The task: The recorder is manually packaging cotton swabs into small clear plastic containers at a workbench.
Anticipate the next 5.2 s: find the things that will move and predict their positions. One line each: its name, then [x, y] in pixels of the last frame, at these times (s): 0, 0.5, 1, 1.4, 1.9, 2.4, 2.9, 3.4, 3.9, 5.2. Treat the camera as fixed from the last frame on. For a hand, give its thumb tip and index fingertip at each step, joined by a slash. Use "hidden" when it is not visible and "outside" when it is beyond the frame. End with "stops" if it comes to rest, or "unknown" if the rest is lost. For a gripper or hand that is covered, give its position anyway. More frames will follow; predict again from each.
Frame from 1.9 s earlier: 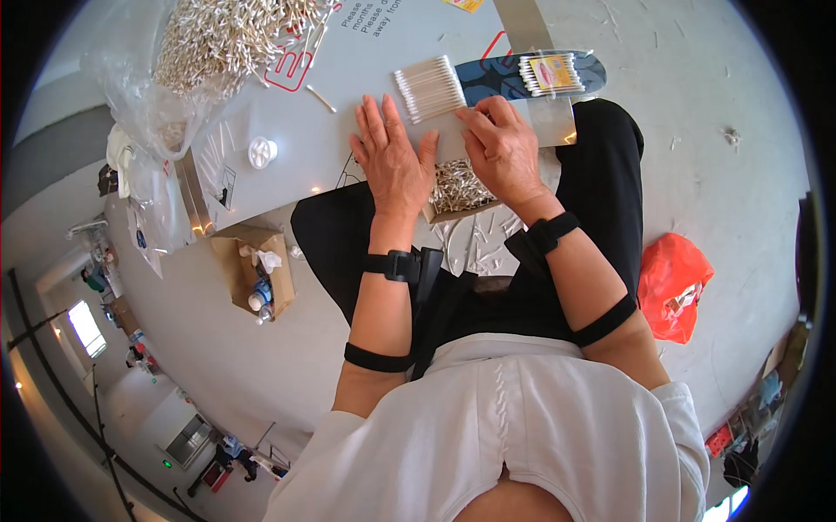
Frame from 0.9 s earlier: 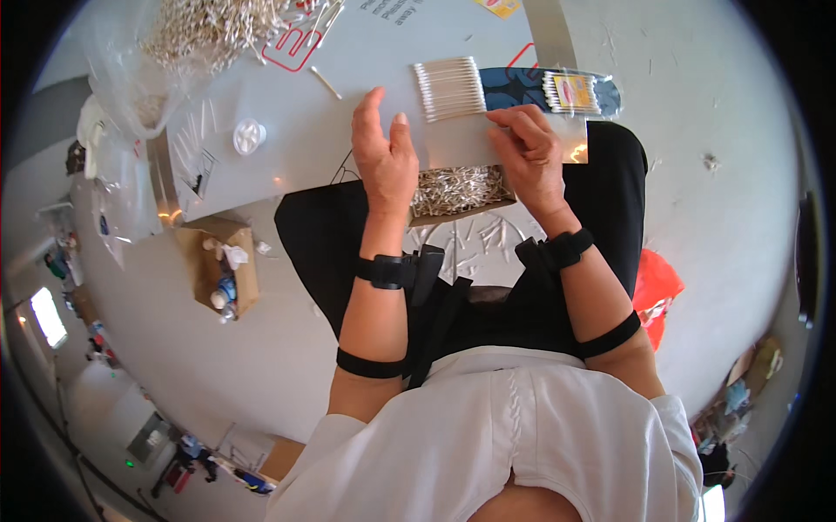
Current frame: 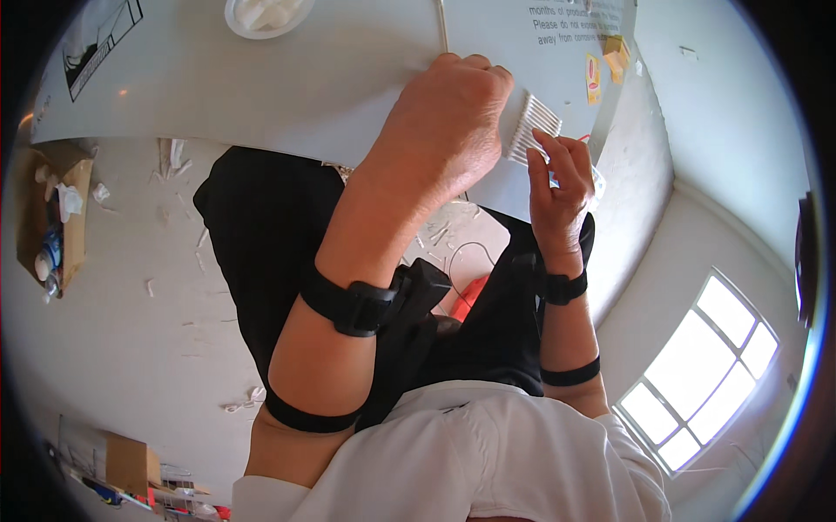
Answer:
single cotton swab: hidden hidden hidden hidden hidden [544, 126] [553, 128] [553, 171] [570, 199] hidden
single cotton swab: hidden hidden hidden hidden hidden hidden hidden [508, 116] [508, 116] [529, 78]
left hand: [486, 98]/[494, 90] [491, 99]/[500, 89] [494, 100]/[501, 94] [486, 100]/[496, 90] [496, 97]/[499, 91] [498, 97]/[497, 87] [488, 94]/[490, 80] [477, 84]/[475, 72] [451, 71]/[456, 67] [455, 65]/[465, 70]
right hand: [532, 154]/[535, 135] [541, 140]/[557, 111] [508, 158]/[554, 109] [519, 163]/[560, 121] [549, 131]/[552, 130] [542, 128]/[545, 126] [562, 146]/[571, 145] [542, 179]/[560, 173] [557, 203]/[578, 204] [526, 89]/[536, 87]

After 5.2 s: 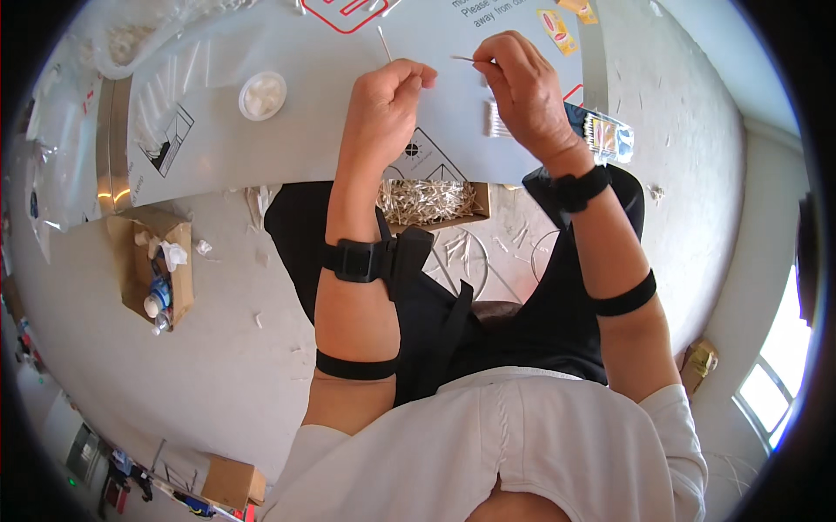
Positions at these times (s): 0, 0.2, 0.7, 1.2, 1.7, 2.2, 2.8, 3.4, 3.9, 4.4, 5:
row of cotton swabs: [495, 115] [495, 115] [495, 115] [495, 115] [505, 106] [511, 106] [518, 105] [530, 111] [510, 102] stops
single cotton swab: [473, 60] [485, 80] [487, 129] hidden hidden hidden hidden hidden hidden hidden hidden
left hand: [417, 79]/[431, 78] [412, 79]/[426, 78] [409, 77]/[423, 75] [411, 78]/[423, 76] [414, 78]/[424, 75] [412, 80]/[417, 78] [509, 111]/[482, 49] [505, 69]/[477, 33] [502, 151]/[501, 91] [513, 165]/[503, 101] [513, 164]/[504, 102]
right hand: [477, 70]/[479, 65] [485, 87]/[492, 82] [484, 130]/[492, 123] [527, 97]/[521, 89] [514, 93]/[507, 86] [515, 91]/[516, 87] [564, 106]/[559, 81] [585, 91]/[558, 63] [546, 142]/[545, 139] [529, 142]/[532, 138] [528, 141]/[531, 135]

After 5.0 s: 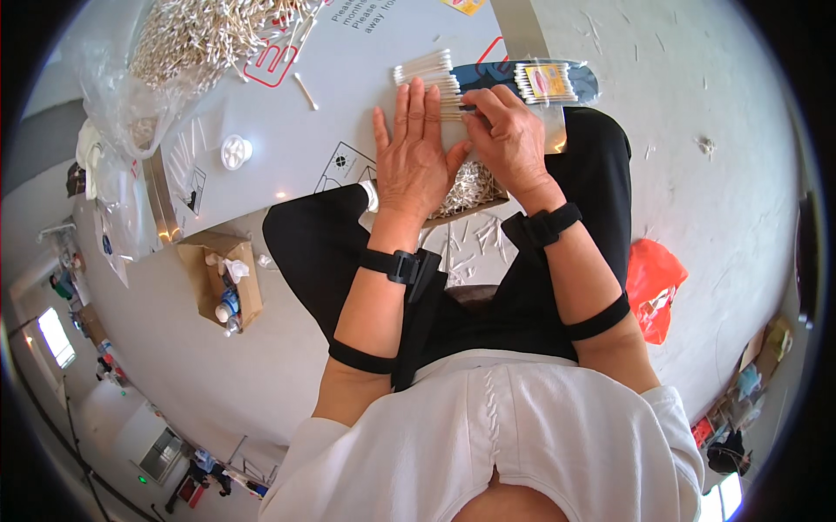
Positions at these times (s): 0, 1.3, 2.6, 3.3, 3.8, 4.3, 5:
row of cotton swabs: [432, 86] [432, 91] [434, 92] [439, 102] [442, 103] [440, 99] [503, 82]
right hand: [467, 117]/[469, 110] [465, 92]/[462, 83] [452, 75]/[453, 71] [471, 74]/[469, 64] [470, 81]/[463, 53] [534, 96]/[550, 52] unknown

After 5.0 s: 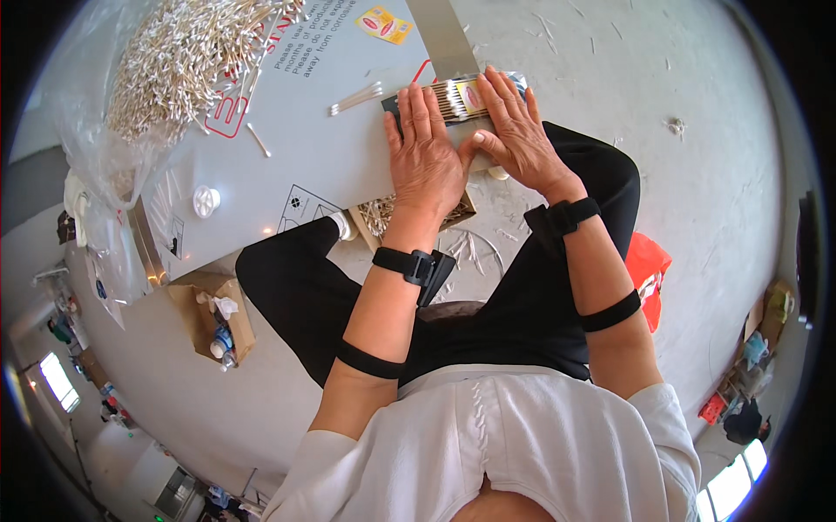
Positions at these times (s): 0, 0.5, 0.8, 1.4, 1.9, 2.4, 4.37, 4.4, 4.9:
row of cotton swabs: [440, 103] [450, 101] [456, 102] [441, 108] [446, 105] [472, 99] hidden hidden hidden
left hand: [474, 137]/[425, 89] [483, 135]/[440, 85] [471, 127]/[433, 83] [441, 134]/[434, 83] [434, 87]/[409, 55] [451, 70]/[440, 46] [299, 80]/[275, 83] [283, 70]/[256, 77] [282, 77]/[274, 88]

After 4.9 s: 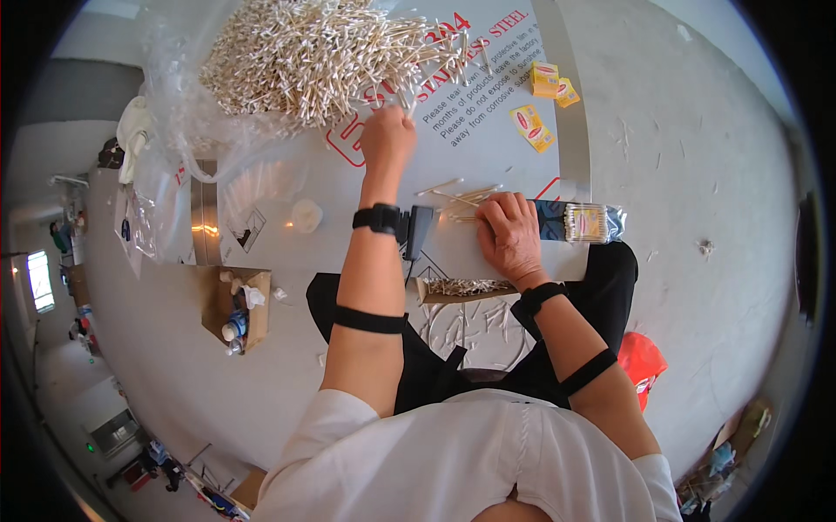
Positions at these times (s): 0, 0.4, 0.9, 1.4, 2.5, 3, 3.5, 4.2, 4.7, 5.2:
loose handful of cotton swabs: [409, 104] [451, 156] [451, 156] [454, 168] [479, 180] [479, 202] [477, 216] [476, 203] [479, 200] [479, 209]
left hand: [411, 120]/[399, 126] [418, 93]/[390, 97] [383, 99]/[377, 106] [446, 149]/[437, 135] [487, 195]/[460, 147] [479, 211]/[452, 164] [437, 189]/[418, 155] [460, 201]/[464, 169] [488, 223]/[482, 181] [464, 221]/[466, 177]
right hand: [483, 222]/[484, 215] [482, 223]/[484, 216] [483, 220]/[484, 214] [481, 220]/[483, 214] [500, 215]/[496, 198] [525, 186]/[526, 168] [514, 194]/[514, 174] [487, 227]/[485, 192] [514, 223]/[528, 221] [529, 227]/[534, 226]

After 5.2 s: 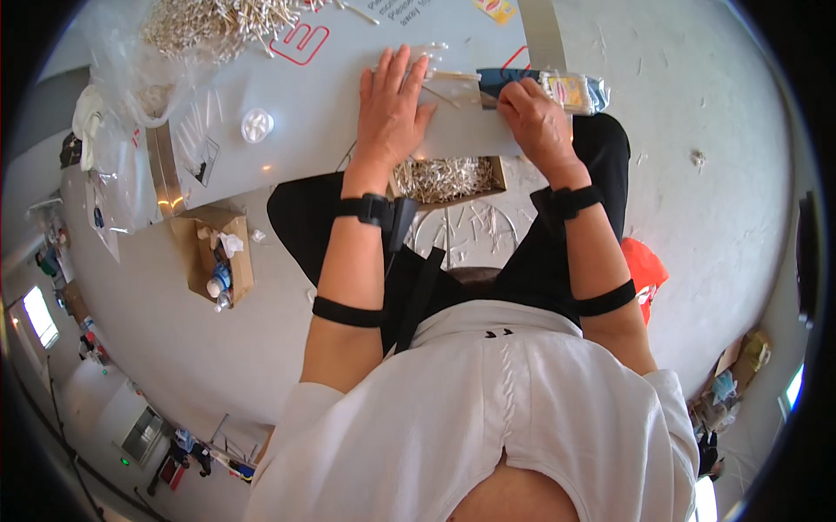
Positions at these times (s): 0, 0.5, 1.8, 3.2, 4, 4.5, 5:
loose handful of cotton swabs: [436, 76] [445, 96] [440, 68] [421, 68] [429, 65] [444, 81] [446, 80]
left hand: [427, 104]/[422, 55] [430, 75]/[420, 41] [426, 63]/[412, 36] [420, 104]/[422, 97] [408, 51]/[405, 31] [462, 104]/[427, 56] [470, 109]/[425, 55]
right hand: [500, 103]/[506, 100] [475, 104]/[479, 98] [456, 42]/[452, 27] [468, 76]/[471, 71] [454, 122]/[464, 98] [476, 92]/[486, 82] [482, 67]/[475, 48]

